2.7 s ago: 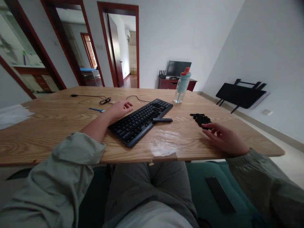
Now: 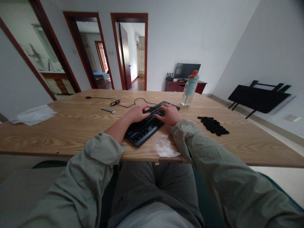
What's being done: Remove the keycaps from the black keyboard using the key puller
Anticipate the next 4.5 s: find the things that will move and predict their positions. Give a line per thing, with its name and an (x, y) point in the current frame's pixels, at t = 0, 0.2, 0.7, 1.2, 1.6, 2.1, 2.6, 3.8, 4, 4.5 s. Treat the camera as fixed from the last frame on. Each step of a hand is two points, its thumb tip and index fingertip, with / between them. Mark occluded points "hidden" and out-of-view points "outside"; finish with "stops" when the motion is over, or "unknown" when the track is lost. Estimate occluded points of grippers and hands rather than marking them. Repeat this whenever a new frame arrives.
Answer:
left hand: (150, 114)/(152, 108) (151, 116)/(153, 109) (150, 118)/(154, 112) (150, 117)/(154, 110) (150, 116)/(153, 110) (147, 115)/(152, 110) (147, 115)/(147, 113) (150, 113)/(152, 110) stops
right hand: (155, 115)/(158, 111) (158, 113)/(160, 109) (159, 113)/(160, 108) (159, 114)/(158, 106) (160, 113)/(159, 108) (160, 113)/(159, 107) (160, 114)/(159, 111) (155, 115)/(152, 109) (155, 114)/(153, 110) (155, 115)/(155, 112)

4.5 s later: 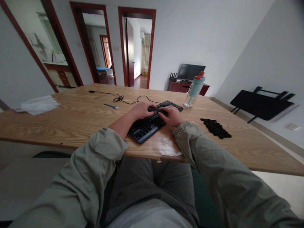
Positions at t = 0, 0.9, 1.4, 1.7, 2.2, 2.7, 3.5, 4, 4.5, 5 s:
left hand: (153, 113)/(157, 108) (155, 114)/(158, 110) (157, 114)/(159, 110) (155, 112)/(159, 104) (155, 110)/(158, 98) (154, 108)/(151, 107) (154, 110)/(152, 107) (154, 110)/(153, 107) (153, 107)/(151, 105) (153, 104)/(150, 104)
right hand: (159, 114)/(158, 111) (159, 113)/(160, 113) (159, 112)/(162, 116) (159, 113)/(160, 112) (162, 114)/(159, 108) (163, 113)/(160, 107) (162, 113)/(159, 110) (162, 111)/(160, 111) (163, 112)/(163, 105) (164, 112)/(162, 110)

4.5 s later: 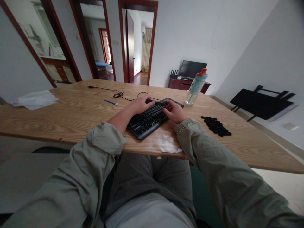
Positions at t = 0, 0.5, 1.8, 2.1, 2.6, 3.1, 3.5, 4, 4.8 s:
left hand: (154, 103)/(152, 102) (153, 101)/(150, 101) (159, 109)/(158, 106) (162, 113)/(165, 104) (161, 108)/(161, 104) (159, 110)/(160, 105) (159, 109)/(158, 106) (161, 110)/(156, 110) (161, 108)/(158, 106)
right hand: (164, 109)/(163, 102) (165, 109)/(163, 107) (164, 105)/(166, 105) (162, 109)/(159, 104) (159, 111)/(158, 111) (159, 111)/(156, 105) (161, 108)/(158, 106) (163, 106)/(160, 112) (162, 108)/(159, 107)

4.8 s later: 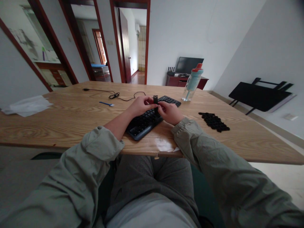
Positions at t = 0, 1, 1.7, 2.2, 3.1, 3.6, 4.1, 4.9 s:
black stick-shaped key puller: (156, 104) (156, 108) (157, 106) (157, 106) (156, 108) (156, 104) (160, 101) (162, 106)
left hand: (157, 107)/(155, 105) (154, 109)/(154, 107) (156, 110)/(156, 106) (156, 110)/(157, 107) (155, 111)/(155, 108) (155, 109)/(154, 103) (158, 107)/(157, 103) (143, 103)/(145, 101)
right hand: (158, 107)/(155, 106) (158, 112)/(157, 114) (156, 109)/(156, 107) (156, 110)/(157, 108) (157, 110)/(154, 108) (156, 111)/(155, 104) (164, 96)/(166, 98) (168, 90)/(162, 98)

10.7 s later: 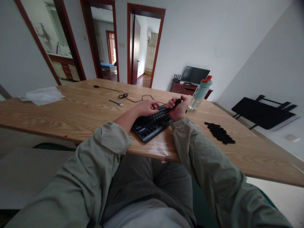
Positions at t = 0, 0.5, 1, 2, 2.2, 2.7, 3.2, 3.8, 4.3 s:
black stick-shaped key puller: (174, 106) (159, 113) (158, 112) (154, 113) (152, 113) (155, 113) (154, 113) (154, 112) (158, 110)
left hand: (157, 112)/(159, 109) (147, 104)/(148, 103) (144, 108)/(144, 108) stops
right hand: (182, 92)/(176, 102) (164, 98)/(161, 108) (162, 97)/(159, 108) (155, 100)/(152, 110) (151, 100)/(150, 111) (156, 98)/(153, 111) (156, 98)/(153, 110) (154, 100)/(153, 110) (160, 98)/(158, 107)

